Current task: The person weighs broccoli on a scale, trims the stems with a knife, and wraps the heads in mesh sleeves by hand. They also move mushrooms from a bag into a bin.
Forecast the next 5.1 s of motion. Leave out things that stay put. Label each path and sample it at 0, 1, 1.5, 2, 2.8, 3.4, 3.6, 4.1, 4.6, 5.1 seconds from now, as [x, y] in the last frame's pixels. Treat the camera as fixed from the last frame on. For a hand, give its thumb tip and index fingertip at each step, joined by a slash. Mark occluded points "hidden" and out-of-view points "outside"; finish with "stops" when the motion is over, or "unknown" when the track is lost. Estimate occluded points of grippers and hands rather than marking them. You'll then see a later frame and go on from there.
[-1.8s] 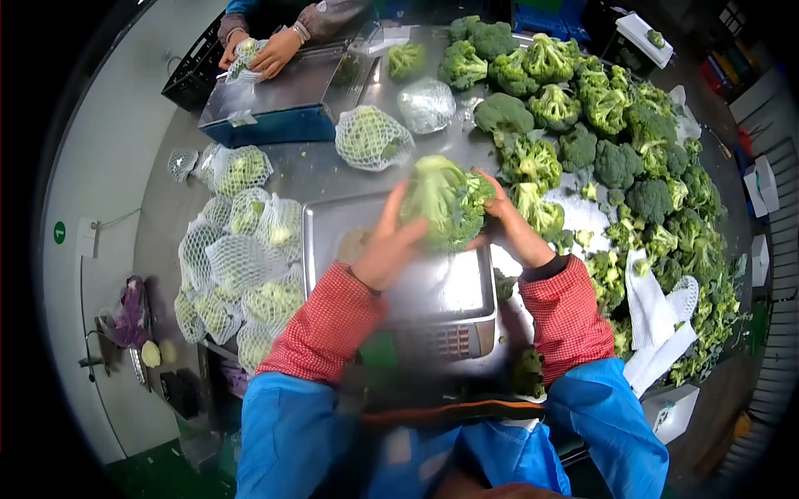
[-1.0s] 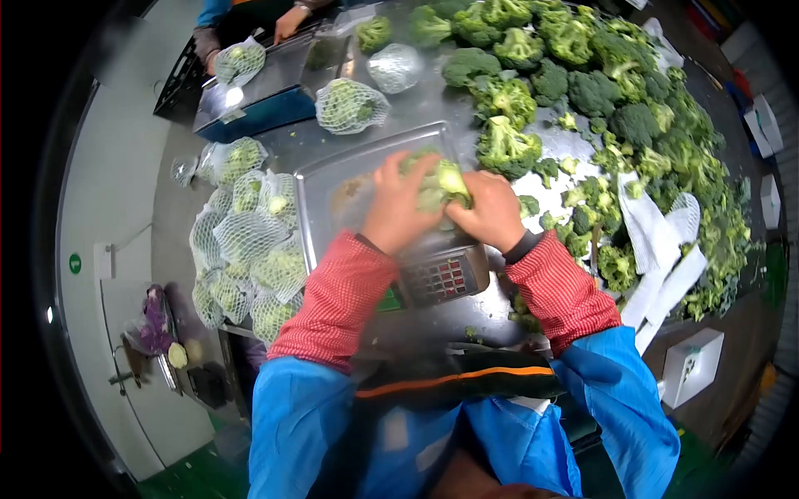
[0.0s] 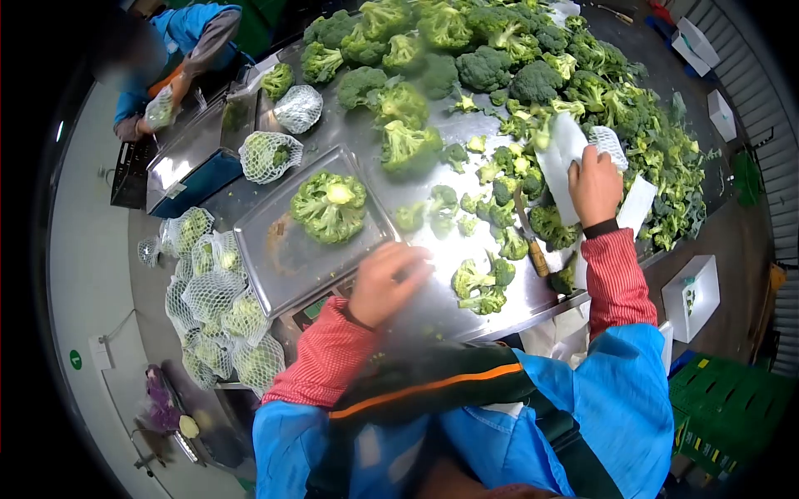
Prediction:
broccoli head: [328, 207] [328, 207] [328, 207] [351, 243] [346, 214] [256, 126] [262, 114] stops
broccoli head: [362, 87] [362, 87] [362, 87] [362, 87] [362, 87] [352, 88] [354, 85] [309, 182] [322, 213] [322, 213]
white foam mesh sleeve: [562, 162] [399, 338] [396, 264] [355, 228] [346, 211] [254, 127] [261, 115] stops
white foam mesh sleeve: hidden [555, 182] [555, 182] [555, 182] [555, 182] [555, 182] [555, 182] [555, 182] [548, 169] [479, 194]
left hand: [423, 267]/[424, 251] [392, 296]/[403, 287] [346, 286]/[352, 283] [287, 213]/[320, 208] [290, 230]/[275, 205] [233, 138]/[236, 134] [247, 135]/[246, 135] [348, 258]/[363, 237] [416, 289]/[427, 272] [434, 223]/[422, 196]
right hand: [577, 165]/[587, 162] [399, 277]/[399, 277] [383, 213]/[378, 214] [375, 171]/[369, 193] [342, 177]/[321, 193] [358, 89]/[349, 62] [364, 81]/[359, 64] [333, 156]/[343, 168] [554, 144]/[558, 143] [490, 171]/[491, 163]

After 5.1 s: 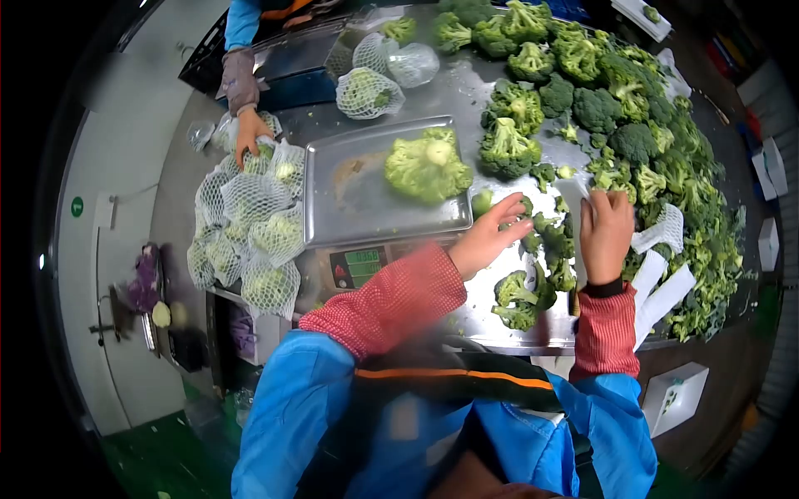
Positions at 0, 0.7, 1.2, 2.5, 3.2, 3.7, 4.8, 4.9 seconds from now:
broccoli head: [427, 167] [427, 167] [427, 167] [440, 267] [417, 189] [391, 126] [445, 96] [445, 96]
broccoli head: [578, 55] [578, 55] [578, 55] [578, 55] [578, 55] [578, 55] [561, 61] [534, 63]
white foam mesh sleeve: [574, 218] [418, 303] [422, 288] [442, 270] [421, 182] [392, 123] [446, 96] [446, 96]
left hand: [526, 226]/[519, 197] [463, 258]/[469, 259] [422, 247]/[436, 247] [385, 233]/[403, 228] [391, 181]/[412, 176] [354, 115]/[387, 114] [380, 85]/[362, 86] [394, 83]/[375, 80]
right hand: [589, 203]/[593, 197] [484, 242]/[486, 242] [463, 257]/[454, 247] [498, 199]/[468, 205] [461, 172]/[435, 175] [417, 167]/[422, 163] [572, 67]/[580, 60] [554, 75]/[559, 64]

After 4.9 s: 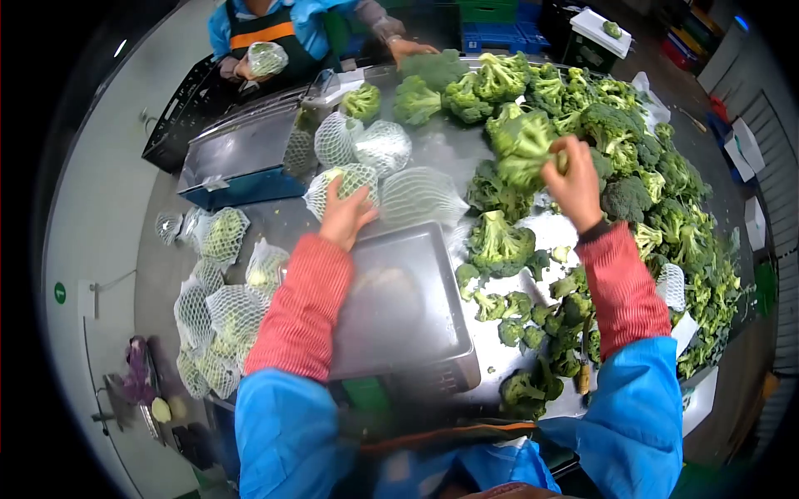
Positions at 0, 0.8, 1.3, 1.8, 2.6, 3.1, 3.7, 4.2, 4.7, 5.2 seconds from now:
broccoli head: [524, 147] [383, 310] stops
stretched white foam mesh sleeve: [672, 287] [672, 289] [538, 371] [458, 419] [427, 353] [346, 449] hidden hidden hidden hidden
white foam mesh sleeve: [640, 360] [640, 360] [640, 360] [640, 360] [640, 360] [640, 360] [546, 399] [451, 418] [417, 426] [424, 379]
left hand: [363, 189]/[342, 181] [462, 385]/[470, 378] [531, 372]/[532, 343] [448, 397]/[471, 398] [357, 361]/[355, 363] [323, 447]/[319, 446] [499, 409]/[504, 375] [457, 376]/[482, 377] [403, 376]/[427, 370] [374, 393]/[373, 385]
right hand: [551, 164]/[556, 150] [652, 315]/[653, 308] [571, 358]/[576, 331] [477, 416]/[480, 416] [452, 335]/[443, 319] [549, 348]/[559, 333] [567, 365]/[585, 343] [487, 371]/[500, 365] [441, 431]/[435, 420] [462, 365]/[459, 357]

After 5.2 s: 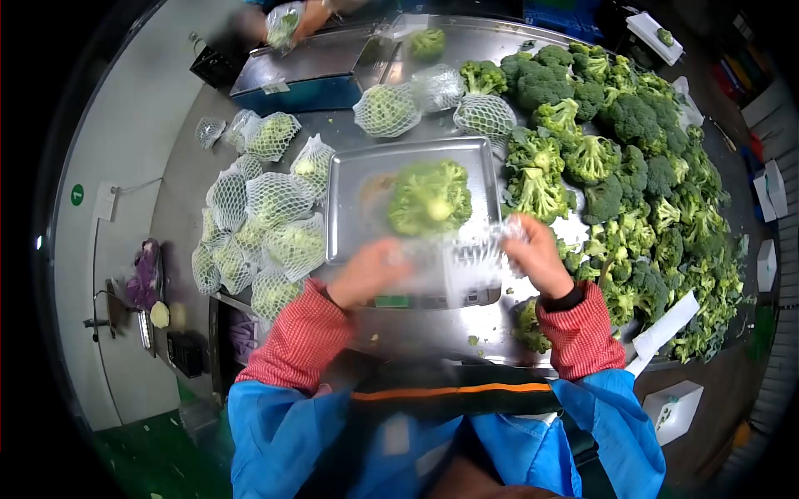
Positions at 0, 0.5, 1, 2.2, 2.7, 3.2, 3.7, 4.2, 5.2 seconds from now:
broccoli head: [429, 198] [443, 237] [474, 302] [394, 58] stops
broccoli head: [592, 158] [592, 158] [592, 158] [586, 165] [452, 203] [469, 214] stops
white foam mesh sleeve: [459, 262] [442, 226] [470, 300] [394, 58] stops
white foam mesh sleeve: [667, 326] [667, 326] [667, 326] [667, 326] [667, 326] [667, 325] [535, 315] [492, 327] [438, 330]
left hand: [413, 262]/[412, 258] [388, 185]/[423, 191] [434, 275]/[444, 265] [397, 100]/[406, 106] [499, 317]/[521, 303] [517, 334]/[528, 324] [559, 291]/[562, 283] [509, 279]/[525, 286] [477, 274]/[489, 272]
right hand: [502, 242]/[501, 235] [496, 177]/[480, 197] [506, 266]/[479, 262] [586, 150]/[593, 142] [468, 204]/[483, 186] [686, 304]/[690, 318] [572, 288]/[590, 260] [539, 273]/[544, 269] [509, 281]/[517, 281]

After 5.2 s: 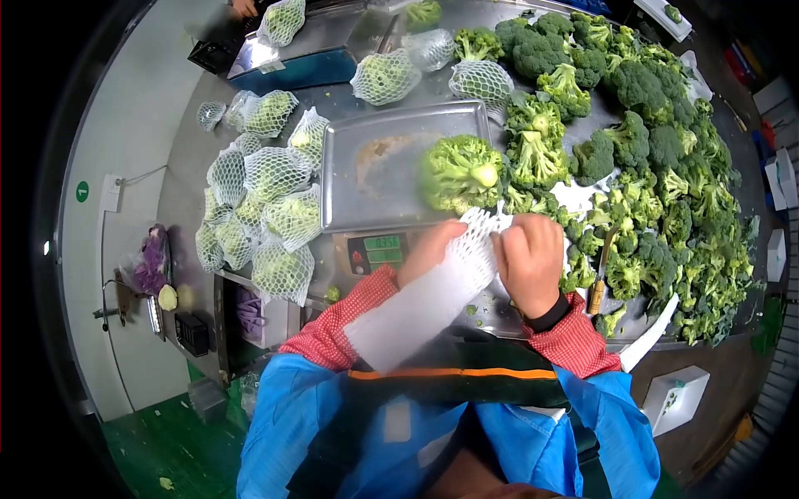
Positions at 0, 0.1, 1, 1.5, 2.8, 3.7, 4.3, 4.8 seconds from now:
broccoli head: [462, 173] [462, 173] [458, 176] [468, 267] [383, 29] stops
broccoli head: [564, 92] [564, 92] [564, 92] [564, 92] [571, 93] [574, 94] [455, 166] [467, 172]
white foam mesh sleeve: [427, 294] [423, 302] [469, 162] [472, 255] [383, 29] stops
left hand: [466, 235]/[480, 234] [469, 248]/[479, 241] [422, 133]/[421, 134] [417, 198]/[444, 204] [399, 63]/[405, 69] [439, 158]/[448, 147] [431, 183]/[420, 148] [403, 172]/[391, 135]
right hand: [498, 242]/[506, 241] [480, 259]/[491, 258] [523, 140]/[514, 151] [532, 195]/[505, 200] [571, 89]/[596, 97] [594, 111]/[602, 106] [516, 175]/[520, 156] [568, 252]/[569, 250]

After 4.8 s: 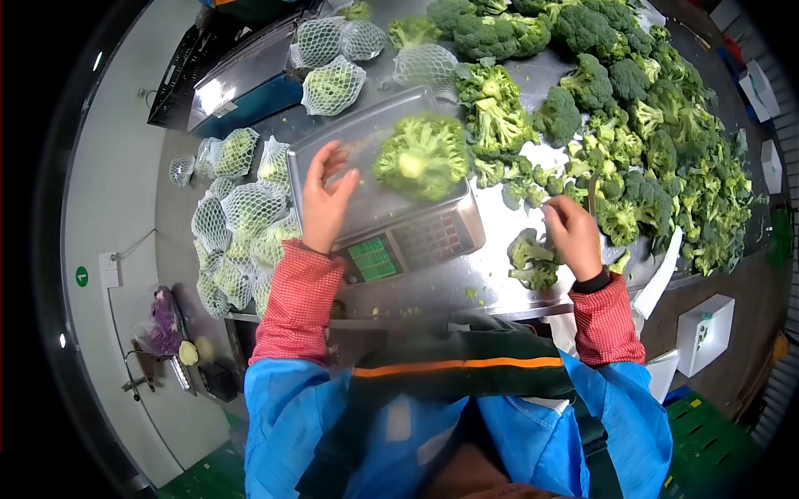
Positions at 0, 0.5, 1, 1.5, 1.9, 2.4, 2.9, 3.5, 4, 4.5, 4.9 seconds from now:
broccoli head: [422, 157] [429, 158] [427, 158] [422, 160] [422, 160] [422, 160] [422, 160] [427, 194] [448, 262] [440, 188] [378, 96]
white foam mesh sleeve: [659, 274] [659, 274] [659, 274] [666, 219] [513, 258] [444, 288] [465, 260] [437, 173] [453, 234] [438, 186] [377, 97]
wooden-handled knife: [592, 200] [598, 212] [600, 222] [591, 215] [591, 215] [591, 215] [591, 215] [591, 215] [591, 215] [591, 215] hidden
left hand: [359, 175]/[339, 143] [410, 193]/[406, 144] [418, 190]/[395, 129] [509, 258]/[512, 237] [520, 219]/[524, 212] [455, 224]/[469, 217] [418, 253]/[426, 243] [378, 154]/[405, 154] [395, 221]/[428, 211] [392, 200]/[382, 173] [365, 105]/[358, 92]
right hand: [547, 211]/[548, 208] [589, 238]/[596, 238] [609, 239]/[625, 227] [659, 233]/[662, 232] [543, 201]/[557, 176] [488, 237]/[486, 234] [504, 205]/[482, 196] [489, 120]/[472, 143] [523, 150]/[479, 160] [473, 174]/[445, 176] [425, 95]/[431, 125]

